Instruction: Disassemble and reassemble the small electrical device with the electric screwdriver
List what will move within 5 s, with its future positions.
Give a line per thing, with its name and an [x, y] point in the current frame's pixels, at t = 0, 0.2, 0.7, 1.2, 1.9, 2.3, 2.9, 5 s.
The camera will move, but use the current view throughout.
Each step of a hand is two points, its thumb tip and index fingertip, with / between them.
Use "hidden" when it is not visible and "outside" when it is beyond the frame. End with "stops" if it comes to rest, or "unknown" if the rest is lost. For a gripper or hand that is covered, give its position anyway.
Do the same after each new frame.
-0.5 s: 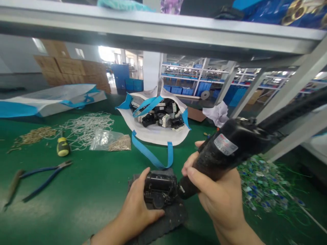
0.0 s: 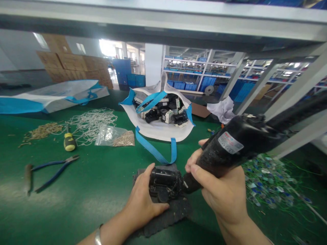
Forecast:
black electric screwdriver: [225, 153] [217, 152] [229, 150] [249, 147] [272, 155] [247, 160] [239, 154] hidden
black device housing: [165, 185] [166, 186] [167, 185] [162, 189] [163, 193] [163, 196] [164, 193] [164, 196]
left hand: [161, 201]/[152, 165] [161, 201]/[153, 167] [164, 201]/[152, 164] [156, 206]/[156, 165] [162, 210]/[155, 168] [167, 209]/[158, 168] [156, 210]/[159, 167] [153, 220]/[158, 168]
right hand: [193, 162]/[200, 144] [190, 163]/[197, 148] [198, 162]/[205, 146] [211, 156]/[219, 139] [209, 165]/[222, 157] [194, 171]/[204, 159] [199, 166]/[206, 156] unknown

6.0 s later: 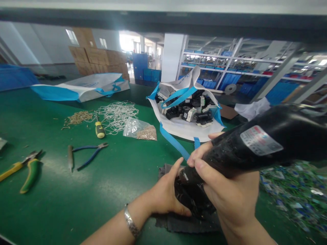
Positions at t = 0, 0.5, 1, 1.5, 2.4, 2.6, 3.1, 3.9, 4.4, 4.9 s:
black electric screwdriver: [248, 146] [231, 145] [240, 142] [302, 148] [245, 182] stops
black device housing: [193, 197] [189, 196] [192, 197] [197, 195] [195, 192] [195, 191] [194, 194] [179, 168] [174, 167] [174, 167]
white device cover with circuit board: hidden hidden hidden hidden hidden hidden [209, 197] [203, 188] [209, 183] [203, 183]
left hand: [193, 219]/[184, 157] [191, 217]/[184, 157] [192, 218]/[183, 157] [191, 224]/[193, 168] [185, 207]/[197, 174] [190, 205]/[194, 172] [195, 222]/[197, 177] [188, 186]/[180, 159] [174, 167]/[173, 156] [177, 168]/[174, 157]
right hand: [198, 159]/[203, 161] [187, 156]/[194, 154] [195, 157]/[200, 159] [275, 138]/[287, 137] [205, 205]/[201, 171] [200, 213]/[199, 170] [201, 212]/[199, 174] [210, 201]/[208, 178] [216, 192]/[215, 173] [209, 193]/[209, 175]

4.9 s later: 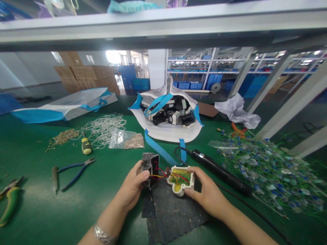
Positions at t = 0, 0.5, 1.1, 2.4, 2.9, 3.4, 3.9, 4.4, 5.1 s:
black device housing: [151, 169] [153, 173] [153, 171] [154, 173] [149, 169] [144, 166] [148, 169] [151, 172] [145, 167]
white device cover with circuit board: [181, 180] [172, 188] [174, 192] [167, 192] [172, 193] [170, 190] [171, 192] [174, 193] [171, 192]
left hand: [151, 169]/[153, 160] [154, 176]/[157, 163] [153, 171]/[156, 162] [152, 172]/[156, 163] [149, 172]/[151, 159] [145, 168]/[145, 157] [146, 168]/[150, 160] [146, 177]/[154, 160] [142, 173]/[145, 157]
right hand: [186, 188]/[186, 172] [171, 183]/[166, 176] [172, 175]/[171, 178] [171, 186]/[164, 180] [173, 184]/[167, 177] [176, 185]/[170, 183] [170, 181]/[169, 183] [171, 174]/[174, 177] [172, 191]/[165, 189]

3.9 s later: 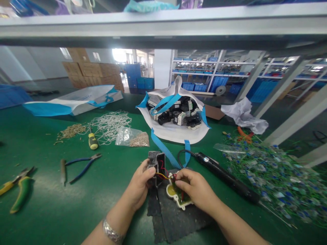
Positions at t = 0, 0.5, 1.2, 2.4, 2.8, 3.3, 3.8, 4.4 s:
black device housing: [157, 168] [161, 171] [155, 166] [159, 171] [160, 172] [155, 166] [144, 160] [149, 168]
white device cover with circuit board: [179, 193] [181, 193] [179, 192] [179, 189] [176, 193] [176, 190] [179, 188] [186, 179]
left hand: [156, 167]/[159, 159] [157, 175]/[163, 159] [153, 172]/[155, 156] [153, 174]/[161, 158] [155, 186]/[161, 158] [153, 178]/[154, 153] [146, 161]/[143, 152] [150, 163]/[154, 158]
right hand: [177, 182]/[177, 183] [178, 175]/[181, 177] [179, 192]/[173, 189] [175, 175]/[174, 183] [173, 181]/[171, 185] [172, 189]/[166, 190] [182, 186]/[176, 190] [193, 176]/[187, 180]

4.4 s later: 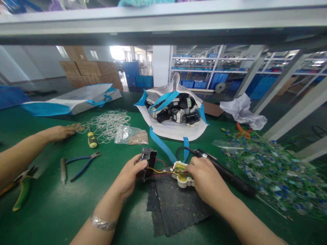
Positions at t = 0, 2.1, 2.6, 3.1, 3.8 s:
black device housing: [148, 164] hidden [145, 177] [152, 178] [150, 175]
right hand: [192, 171]/[186, 175] [113, 136]/[115, 133] [120, 150]/[123, 148] [125, 157]/[128, 156] [116, 138]/[119, 134]

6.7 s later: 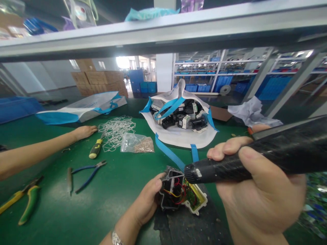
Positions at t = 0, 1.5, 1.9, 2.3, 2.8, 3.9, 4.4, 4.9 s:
black electric screwdriver: [261, 157] [258, 147] [235, 170] [235, 185] stops
black device housing: [172, 190] [161, 180] [162, 181] [163, 181] [166, 181] [163, 182] [160, 176] [160, 176]
white device cover with circuit board: [194, 196] [194, 196] [194, 196] [188, 194] [191, 192] [187, 192] [186, 191] [185, 186]
thin white rubber gasket: hidden [164, 193] [163, 195] [165, 197] [169, 209] [192, 214] [189, 208] hidden
left hand: [163, 179]/[173, 174] [154, 169]/[160, 168] [156, 171]/[161, 166] [158, 173]/[161, 167] [161, 176]/[162, 168] [163, 175]/[162, 168] [181, 207]/[189, 201] [181, 200]/[187, 200]
right hand: [239, 147]/[263, 128] [224, 143]/[232, 139] [220, 164]/[223, 161] [192, 189]/[187, 180] [181, 216]/[178, 224] [201, 224]/[195, 190] [198, 208]/[191, 192] [193, 201]/[187, 184]

